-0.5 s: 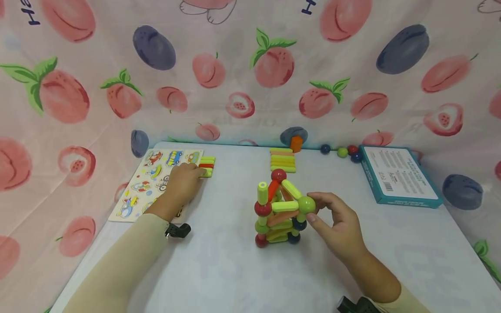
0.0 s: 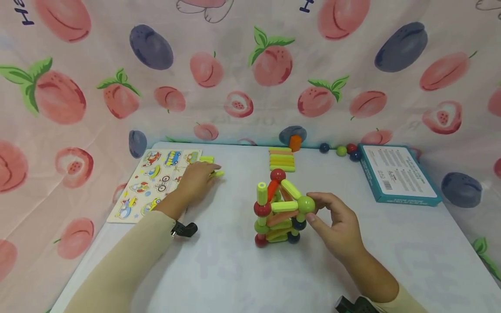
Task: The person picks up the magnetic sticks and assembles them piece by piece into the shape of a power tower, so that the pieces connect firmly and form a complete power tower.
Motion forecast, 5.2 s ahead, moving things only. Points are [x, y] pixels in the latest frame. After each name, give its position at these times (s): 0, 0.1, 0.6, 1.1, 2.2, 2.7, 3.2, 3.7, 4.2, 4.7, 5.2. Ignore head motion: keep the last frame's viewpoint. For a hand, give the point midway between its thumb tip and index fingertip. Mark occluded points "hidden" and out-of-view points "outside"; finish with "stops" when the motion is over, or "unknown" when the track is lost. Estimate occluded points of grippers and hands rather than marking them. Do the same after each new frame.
short light green magnetic stick: [218, 173] [234, 166] [281, 159] [281, 160] [259, 174] [263, 191] [263, 190] [263, 191] [264, 193] [264, 193] [269, 190]
short light green magnetic stick: [205, 170] [205, 170] [205, 170] [205, 170] [205, 170] [205, 170] [207, 169] [257, 158] [292, 162] stops
left hand: [222, 173] [236, 167] [282, 159] [282, 164] [264, 186] [255, 183] [206, 167] [254, 161] [291, 164] [277, 160] [270, 196]
right hand: [308, 204] [308, 204] [308, 204] [308, 203] [306, 179] [311, 183] [314, 212] [312, 214] [314, 206] [314, 203] [312, 200]

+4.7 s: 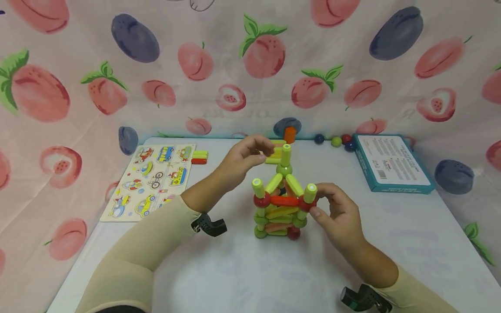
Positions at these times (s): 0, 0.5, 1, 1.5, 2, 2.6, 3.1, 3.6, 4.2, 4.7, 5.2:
dark blue magnetic ball: [350, 146] [350, 146] [350, 146] [348, 147] [330, 137] [289, 138] stops
green magnetic ball: [336, 142] [336, 142] [336, 142] [336, 142] [336, 142] [336, 142] [336, 142] [334, 143] [326, 145] [321, 169] [320, 176]
left hand: [271, 155] [264, 191] [264, 191] [265, 193] [264, 192] [264, 192] [265, 192] [264, 192] [263, 191] [263, 193] [265, 171]
right hand: [309, 197] [307, 194] [323, 164] [351, 146] [330, 137] [293, 135] [324, 123] [336, 143] [329, 146] [322, 168] [324, 185]

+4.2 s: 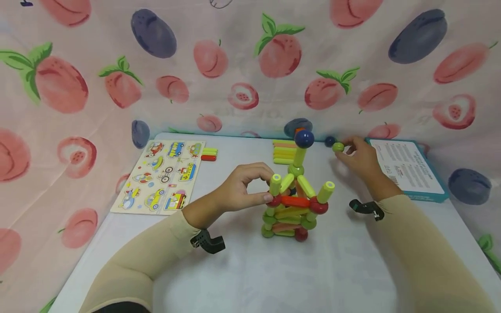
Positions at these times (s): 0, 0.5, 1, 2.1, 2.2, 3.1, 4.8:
magnetic stick and ball tower: [294, 205] [293, 205] [294, 203] [295, 210] [298, 214] stops
short light green magnetic stick: [276, 184] [275, 185] [275, 185] [327, 206] [332, 204] stops
short light green magnetic stick: [300, 156] [300, 156] [299, 157] [272, 203] [277, 212] [281, 218] [282, 218]
dark blue magnetic ball: [304, 138] [304, 138] [304, 138] [271, 187] [276, 198] [282, 204] [282, 203]
green magnetic ball: [338, 148] [338, 171] [335, 178] [301, 152] [298, 156] stops
red magnetic ball: [359, 142] [359, 142] [359, 142] [359, 142] [359, 142] [355, 144] [342, 191]
left hand: [275, 191] [276, 192] [277, 171] [280, 208] [284, 219] [282, 223] [280, 181]
right hand: [340, 148] [338, 170] [338, 187] [296, 175] [292, 177] [356, 146] unknown

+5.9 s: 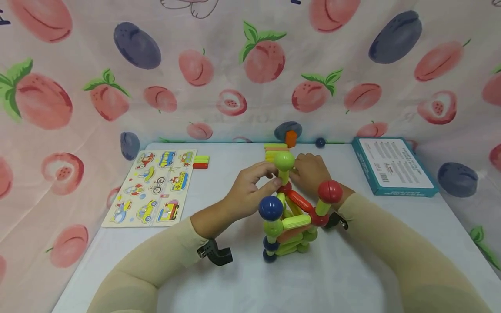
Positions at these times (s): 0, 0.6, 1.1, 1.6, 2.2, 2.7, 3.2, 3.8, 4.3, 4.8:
magnetic stick and ball tower: [293, 217] [292, 216] [293, 216] [293, 216] [282, 212] [288, 213] stops
short light green magnetic stick: [323, 207] [322, 207] [323, 210] [324, 211] [305, 179] [275, 172] stops
short light green magnetic stick: [272, 223] [272, 222] [272, 223] [272, 223] [301, 226] [317, 198] stops
dark blue magnetic ball: [271, 208] [271, 208] [270, 208] [271, 209] [309, 215] [327, 183] stops
green magnetic ball: [284, 162] [284, 162] [287, 161] [291, 161] [260, 173] [269, 200] stops
red magnetic ball: [330, 192] [330, 192] [331, 197] [332, 198] [312, 164] [277, 156] stops
long light green magnetic stick: hidden [312, 174] [304, 187] [305, 190] [284, 182] [271, 188] stops
long yellow magnetic stick: [269, 160] [269, 160] [269, 160] [269, 160] [269, 160] [269, 160] [280, 162] [287, 163] [294, 160] [296, 179]
left hand: [285, 177] [285, 177] [288, 177] [287, 180] [264, 198] [275, 220] [265, 167] [276, 171] stops
right hand: [290, 173] [308, 182] [305, 193] [319, 204] [299, 182] [272, 176] [282, 161] [292, 168] [294, 171] [299, 189]

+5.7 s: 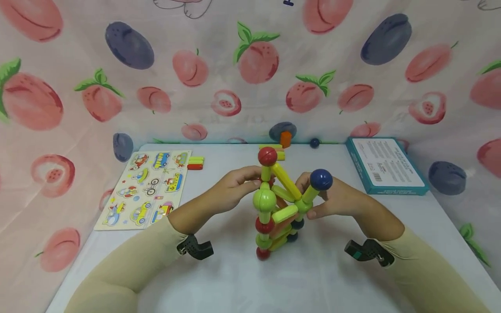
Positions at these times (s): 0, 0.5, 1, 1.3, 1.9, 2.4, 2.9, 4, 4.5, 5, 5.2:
magnetic stick and ball tower: [283, 212] [281, 209] [285, 212] [285, 212] [286, 212] [285, 212] [285, 212] [280, 204] stops
short light green magnetic stick: [266, 173] [258, 204] [267, 218] [266, 218] [267, 217] [267, 218] [267, 217] [289, 218] stops
short light green magnetic stick: [310, 194] [284, 167] [272, 171] [272, 171] [273, 173] [273, 173] [274, 173] [261, 177] stops
dark blue magnetic ball: [321, 180] [286, 150] [273, 155] [273, 154] [273, 156] [275, 157] [277, 156] [262, 160] stops
green magnetic ball: [264, 200] [315, 195] [321, 188] [321, 187] [321, 186] [321, 186] [321, 186] [314, 163] [310, 160] stops
red magnetic ball: [267, 156] [258, 187] [268, 202] [267, 202] [267, 201] [269, 202] [268, 201] [293, 203] stops
long light green magnetic stick: [265, 187] [283, 204] [293, 206] [293, 207] [294, 206] [293, 206] [293, 206] [300, 189] hidden hidden hidden
long yellow magnetic stick: [287, 181] [273, 184] [270, 188] [270, 187] [270, 187] [270, 188] [270, 187] [272, 193] stops
long yellow magnetic stick: [280, 157] [280, 157] [280, 157] [282, 158] [285, 158] [289, 153] [285, 173] [283, 173] stops
left hand: [267, 180] [259, 211] [259, 170] [274, 166] [277, 170] [276, 170] [276, 171] [261, 185] [220, 165] [195, 170] [198, 172]
right hand: [299, 203] [280, 179] [276, 161] [278, 159] [279, 168] [294, 173] [296, 195] [303, 186] stops

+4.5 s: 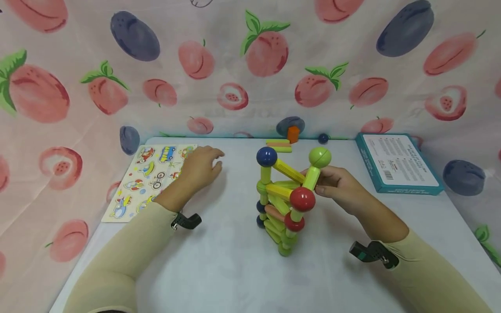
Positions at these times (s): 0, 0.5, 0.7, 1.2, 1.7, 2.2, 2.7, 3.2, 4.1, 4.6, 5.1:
short light green magnetic stick: [297, 215] [297, 214] [297, 214] [297, 214] [297, 214] [297, 214] [296, 215] [303, 207] [279, 166] stops
short light green magnetic stick: [265, 174] [265, 173] [266, 174] [266, 174] [265, 175] [265, 175] [265, 176] [260, 181] [319, 196] stops
dark blue magnetic ball: [266, 156] [266, 157] [266, 156] [266, 157] [266, 157] [267, 161] [267, 160] [261, 163] [326, 178] stops
green magnetic ball: [319, 157] [320, 157] [319, 157] [320, 156] [319, 157] [319, 157] [318, 157] [306, 148] [272, 192] stops
red magnetic ball: [302, 199] [302, 199] [302, 199] [301, 198] [302, 199] [302, 198] [302, 199] [309, 192] [282, 150] stops
long yellow magnetic stick: [279, 191] [279, 191] [278, 190] [278, 191] [279, 191] [278, 192] [278, 192] [281, 191] [294, 169] stops
long yellow magnetic stick: [290, 172] [289, 171] [289, 172] [290, 171] [290, 172] [289, 173] [289, 173] [283, 172] [296, 201] stops
short red magnetic stick: [202, 162] [203, 162] [206, 163] [242, 151] [285, 146] [294, 154] [292, 158] [284, 155] [300, 185] stops
left hand: [226, 161] [201, 164] [204, 167] [240, 153] [277, 148] [284, 155] [273, 148] [257, 187] [307, 233] [245, 224] [202, 155]

